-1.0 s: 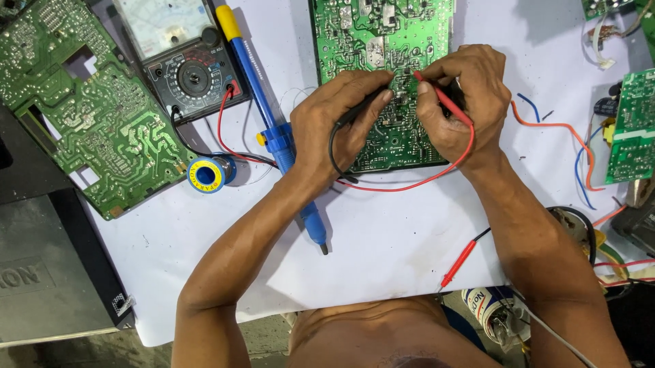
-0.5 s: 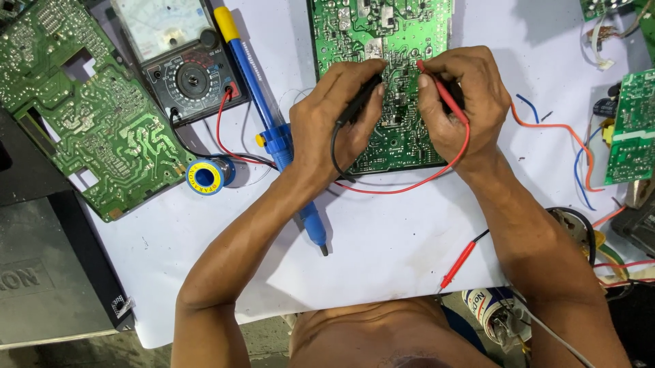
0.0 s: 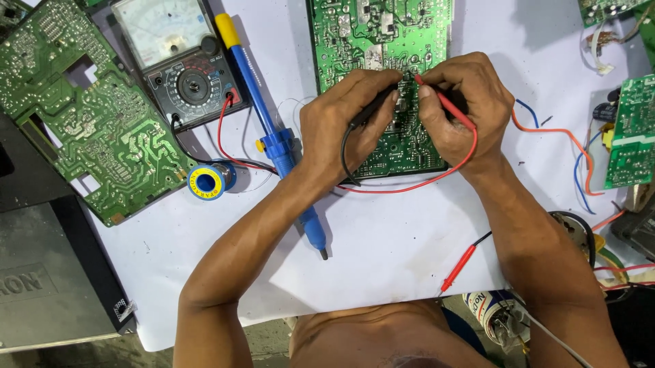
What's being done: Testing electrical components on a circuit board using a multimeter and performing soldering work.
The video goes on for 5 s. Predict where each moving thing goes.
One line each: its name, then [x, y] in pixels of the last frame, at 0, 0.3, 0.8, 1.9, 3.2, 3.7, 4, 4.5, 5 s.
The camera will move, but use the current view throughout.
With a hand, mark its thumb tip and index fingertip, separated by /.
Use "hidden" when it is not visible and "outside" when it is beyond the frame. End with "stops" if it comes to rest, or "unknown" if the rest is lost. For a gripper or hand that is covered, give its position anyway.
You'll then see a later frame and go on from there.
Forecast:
red multimeter probe: [446, 103] [449, 99] [448, 97] [453, 101] [457, 101] [460, 101] [458, 99] stops
left hand: [394, 91]/[399, 75] [396, 90]/[401, 72] [396, 91]/[401, 72] [399, 92]/[404, 76] [402, 95]/[409, 76] [405, 94]/[409, 75] [404, 92]/[408, 75] [403, 89]/[409, 71] [405, 85]/[408, 64]
right hand: [425, 83]/[431, 81] [427, 80]/[432, 77] [427, 78]/[432, 75] [429, 84]/[434, 81] [436, 83]/[440, 82] [437, 82]/[440, 81] [435, 81]/[439, 80] [435, 81]/[439, 78] [438, 75]/[440, 73]

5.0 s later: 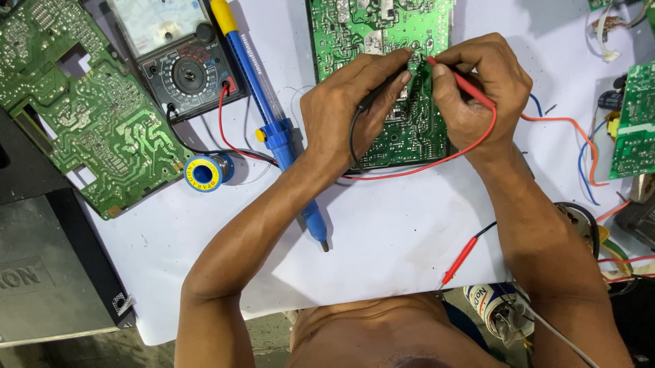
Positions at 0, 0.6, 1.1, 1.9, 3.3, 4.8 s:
red multimeter probe: [463, 83] [463, 82] [452, 83] [450, 87] [442, 85] [431, 89]
black multimeter probe: [380, 89] [381, 90] [371, 87] [360, 83] [362, 86] [355, 86]
left hand: [406, 73]/[410, 51] [407, 75]/[409, 53] [399, 73]/[400, 52] [391, 71]/[395, 54] [389, 72]/[393, 56] [383, 72]/[387, 59]
right hand: [440, 63]/[442, 61] [440, 62]/[442, 60] [426, 63]/[430, 59] [422, 68]/[429, 66] [416, 67]/[423, 63] [408, 76]/[416, 62]

